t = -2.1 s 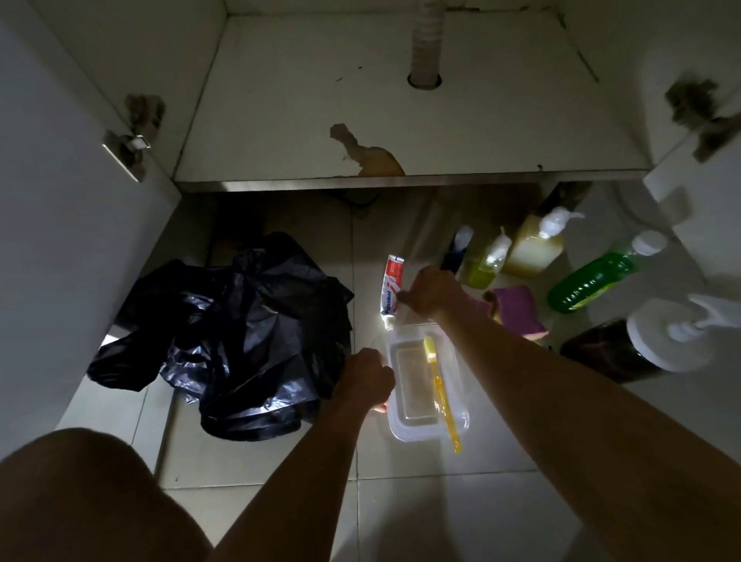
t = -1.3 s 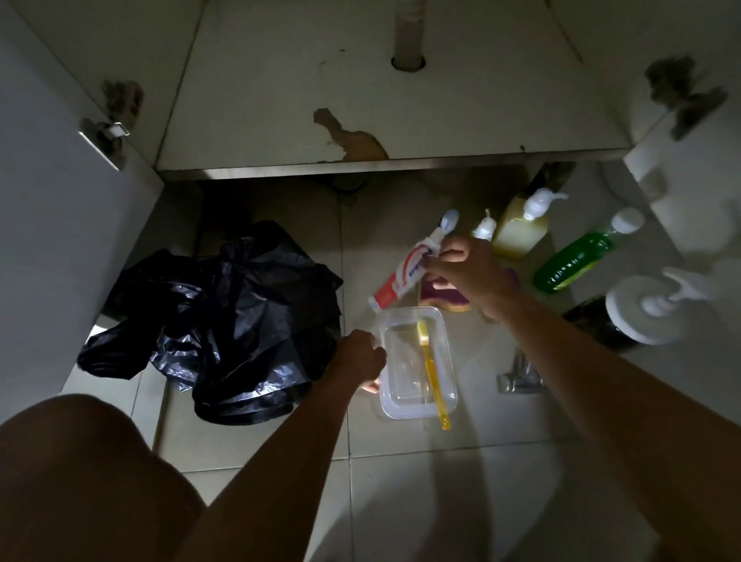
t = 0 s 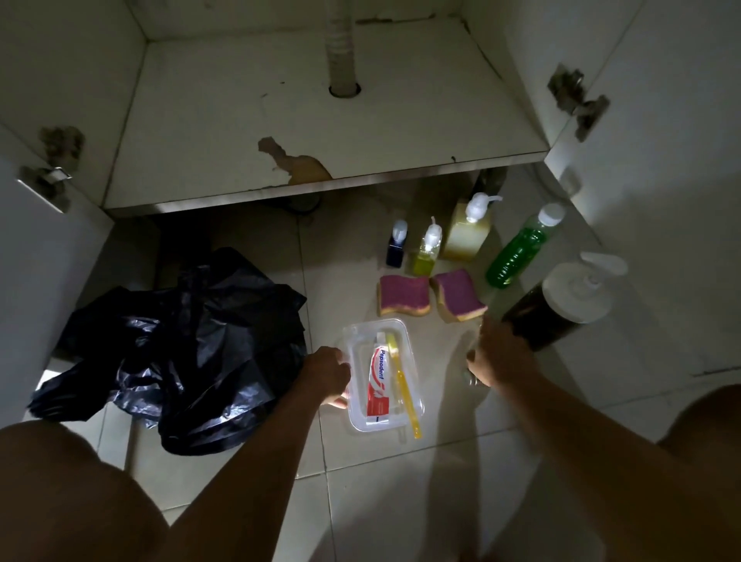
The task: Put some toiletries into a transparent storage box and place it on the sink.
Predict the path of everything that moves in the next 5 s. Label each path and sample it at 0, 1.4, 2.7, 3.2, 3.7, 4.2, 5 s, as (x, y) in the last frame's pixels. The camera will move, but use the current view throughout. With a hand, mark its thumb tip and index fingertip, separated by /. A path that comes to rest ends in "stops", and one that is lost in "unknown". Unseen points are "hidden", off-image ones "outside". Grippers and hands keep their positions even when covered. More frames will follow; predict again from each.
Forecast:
transparent plastic storage box: (383, 375) (384, 372) (437, 145) hidden hidden hidden hidden
red and white toothpaste tube: (379, 378) (382, 369) (445, 96) hidden hidden hidden hidden
yellow toothbrush: (403, 384) (409, 384) (564, 117) hidden hidden hidden hidden
chrome spray head: (474, 371) (370, 375) outside hidden hidden hidden hidden
left hand: (344, 368)/(346, 360) (346, 364)/(348, 358) outside unknown
right hand: (470, 351)/(487, 325) (406, 360)/(421, 355) outside/(601, 11) unknown

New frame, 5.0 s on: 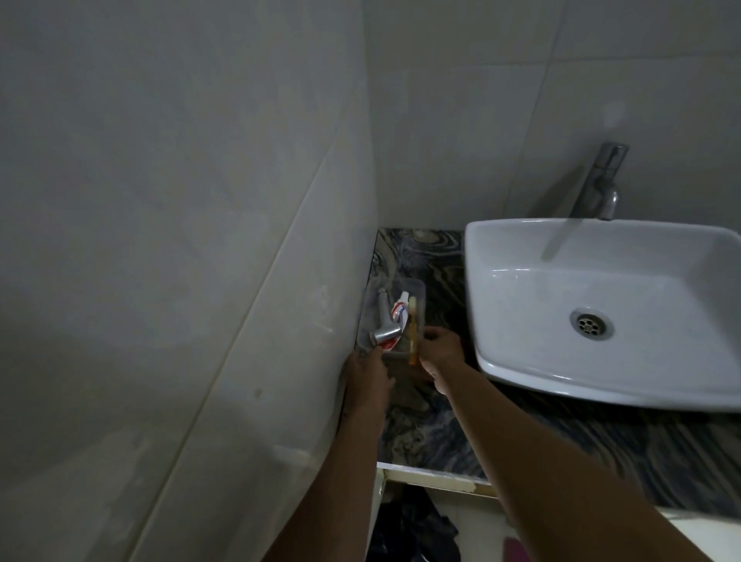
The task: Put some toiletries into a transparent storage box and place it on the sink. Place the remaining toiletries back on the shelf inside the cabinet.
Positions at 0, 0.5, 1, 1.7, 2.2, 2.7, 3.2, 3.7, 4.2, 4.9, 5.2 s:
large pump bottle of dark liquid: outside outside outside outside outside outside outside outside (603, 515) (594, 410) (597, 394)
left hand: (378, 349)/(374, 345) (384, 342)/(383, 329) (426, 379)/(434, 373) outside outside outside outside outside (614, 556)/(599, 497) (594, 423)/(582, 394) (597, 403)/(584, 377)
right hand: (407, 332)/(408, 336) (409, 342)/(410, 321) (467, 418)/(453, 409) outside outside outside outside outside (608, 541)/(632, 500) (592, 414)/(615, 400) (604, 403)/(617, 385)

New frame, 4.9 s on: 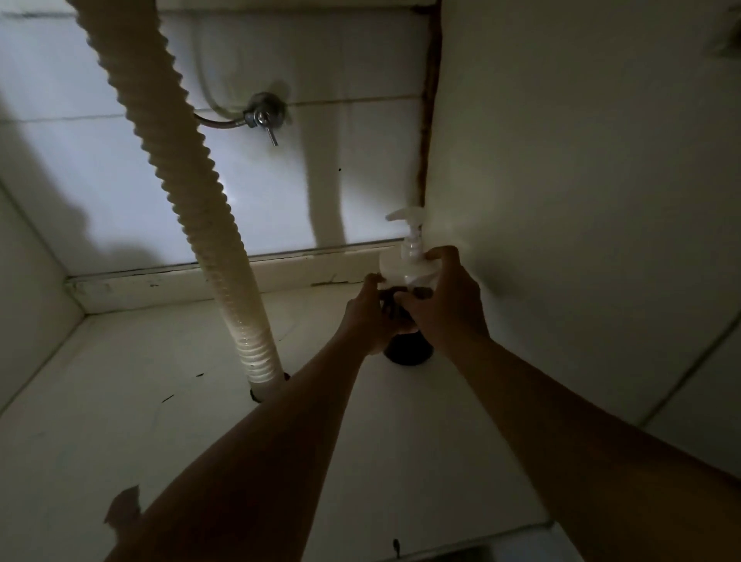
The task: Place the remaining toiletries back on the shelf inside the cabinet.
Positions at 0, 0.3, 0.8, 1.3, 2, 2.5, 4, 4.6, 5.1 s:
large pump bottle of dark liquid: (409, 299) (412, 275) (412, 263) (420, 260) stops
pale yellow pump bottle: outside outside outside outside outside outside (411, 331) (418, 321) (433, 305)
green dish soap bottle: outside outside outside outside outside outside (463, 353) (458, 339) (465, 327)
left hand: (415, 324)/(386, 281) (416, 293)/(388, 257) (412, 286)/(388, 254) (412, 367)/(404, 329) outside outside/(442, 558) (419, 335)/(395, 291) (416, 350)/(400, 308) (431, 340)/(422, 302)
right hand: (395, 293)/(427, 250) (419, 275)/(430, 234) (418, 281)/(432, 222) (458, 406)/(448, 349) outside outside (438, 333)/(485, 338) (421, 381)/(466, 365) (435, 363)/(466, 358)

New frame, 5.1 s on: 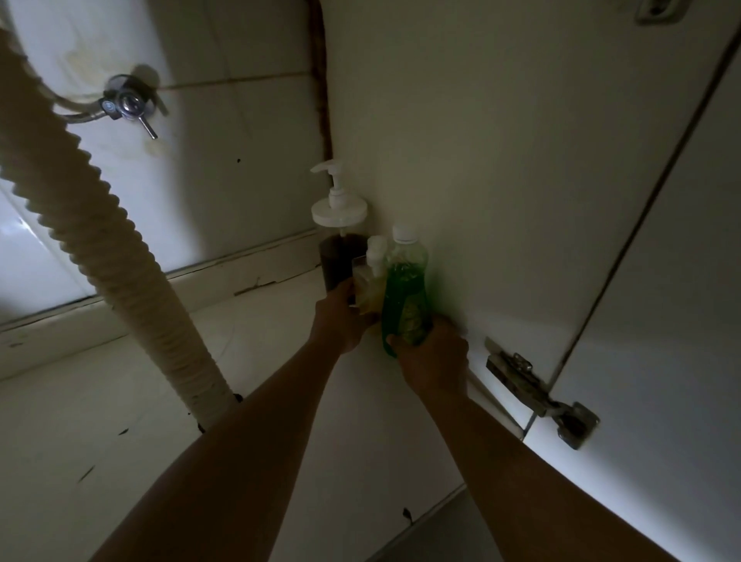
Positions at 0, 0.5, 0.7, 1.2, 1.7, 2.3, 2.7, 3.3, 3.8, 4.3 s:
small blue pump bottle: outside outside outside outside outside outside outside (412, 412) (411, 368) (417, 351)
small yellow-green pump bottle: outside outside outside outside outside outside outside (473, 444) (456, 390) (453, 376)
left hand: (380, 314)/(361, 281) (380, 329)/(359, 289) (352, 346)/(352, 309) (424, 535)/(447, 521) outside outside outside (422, 425)/(400, 407) (409, 377)/(394, 357) (420, 378)/(394, 353)
right hand: (391, 334)/(417, 321) (390, 335)/(421, 324) (407, 366)/(428, 343) outside outside outside outside (459, 466)/(488, 415) (439, 412)/(467, 389) (441, 392)/(460, 388)

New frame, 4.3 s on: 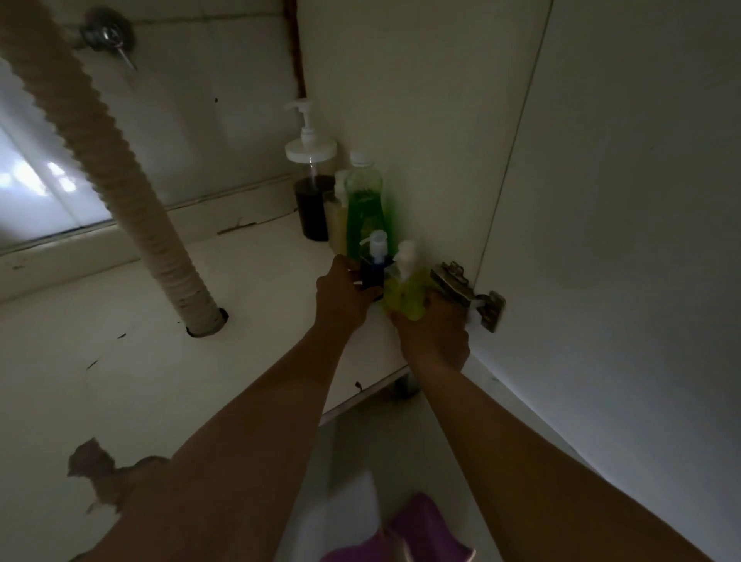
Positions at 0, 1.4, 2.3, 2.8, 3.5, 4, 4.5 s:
purple and yellow sponge: (359, 550) outside (365, 511) (316, 322) (323, 346) (323, 343) (333, 337)
purple and yellow sponge: (430, 530) (423, 545) outside (397, 405) (314, 321) (315, 317) (325, 312)
left hand: (379, 292)/(357, 272) outside/(355, 536) outside/(350, 485) (327, 351)/(290, 288) (336, 352)/(265, 285) (339, 345)/(271, 278) (284, 445)/(263, 433)
right hand: (394, 299)/(412, 301) outside/(434, 505) (438, 557)/(411, 517) (406, 457)/(393, 385) (327, 342)/(313, 297) (331, 329)/(321, 295) (398, 504)/(381, 479)

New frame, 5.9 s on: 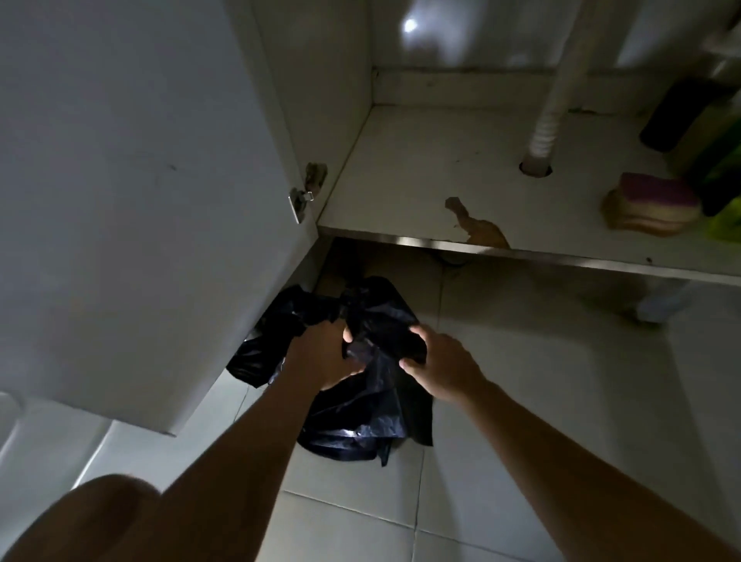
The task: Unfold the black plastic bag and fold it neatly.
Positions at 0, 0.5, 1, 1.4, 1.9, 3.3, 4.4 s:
black plastic bag: (365, 371) (352, 372) (339, 350) (328, 366) (348, 391) (344, 370) (347, 316)
left hand: (365, 365)/(347, 341) (366, 389)/(360, 375) (312, 298)/(309, 313) (300, 300)/(293, 326) (356, 401)/(344, 395) (395, 400)/(381, 379) (337, 366)/(336, 359)
right hand: (400, 362)/(412, 326) (405, 358)/(412, 364) (360, 388)/(374, 346) (348, 414)/(342, 377) (427, 308)/(407, 334) (383, 248)/(373, 260) (379, 103)/(364, 120)

